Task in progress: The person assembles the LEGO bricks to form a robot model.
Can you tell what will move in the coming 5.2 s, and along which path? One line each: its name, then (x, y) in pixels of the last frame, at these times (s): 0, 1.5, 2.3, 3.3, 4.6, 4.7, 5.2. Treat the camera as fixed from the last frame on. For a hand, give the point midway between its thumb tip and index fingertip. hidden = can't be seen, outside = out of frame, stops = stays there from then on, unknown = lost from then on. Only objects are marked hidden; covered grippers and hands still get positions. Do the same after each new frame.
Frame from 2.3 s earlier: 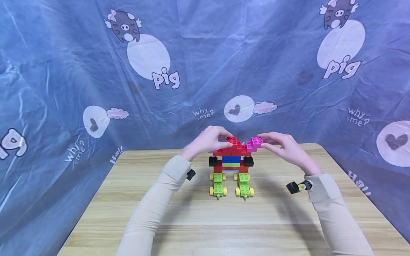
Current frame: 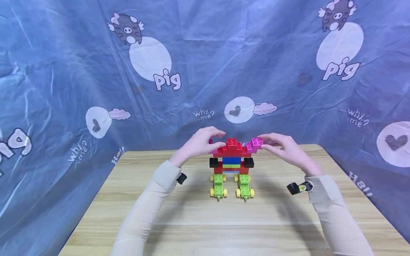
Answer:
small lime green brick: hidden (156, 200) (157, 196) (158, 193) (173, 157) (175, 153) (190, 139)
left hand: (229, 141) (171, 184) (162, 198) (160, 195) (173, 160) (176, 156) (191, 140)

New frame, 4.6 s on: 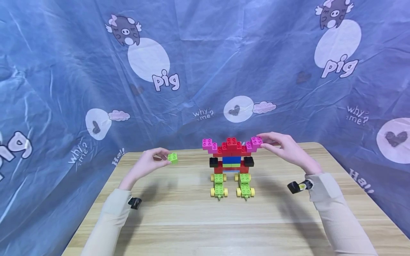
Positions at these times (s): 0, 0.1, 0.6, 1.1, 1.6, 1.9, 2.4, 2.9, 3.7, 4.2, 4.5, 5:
small lime green brick: (172, 157) (175, 154) (190, 139) (207, 133) (224, 134) (228, 135) (232, 137) stops
left hand: (173, 160) (175, 156) (190, 140) (209, 134) (225, 134) (231, 136) (235, 138) stops

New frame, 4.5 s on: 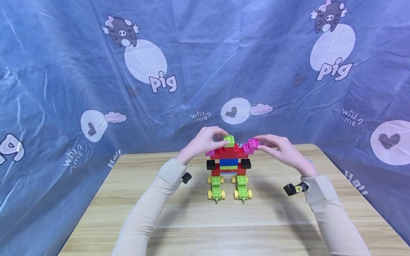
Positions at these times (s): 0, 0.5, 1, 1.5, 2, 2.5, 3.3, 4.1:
left hand: (233, 141) (233, 141) (222, 141) (211, 146) (210, 149) stops
right hand: (261, 144) (262, 144) (262, 145) (269, 144) (281, 146) (298, 151) (303, 168) (302, 172)

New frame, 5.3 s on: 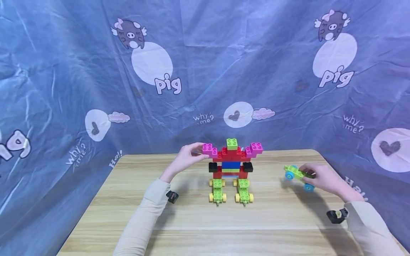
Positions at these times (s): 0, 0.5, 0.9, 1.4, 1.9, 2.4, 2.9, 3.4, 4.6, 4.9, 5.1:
green car base with blue wheels: (300, 176) (299, 160) (288, 148) (269, 139) (248, 136) (238, 137) (234, 138) stops
right hand: (307, 177) (305, 161) (296, 150) (276, 140) (253, 138) (241, 140) (238, 141) (235, 141) stops

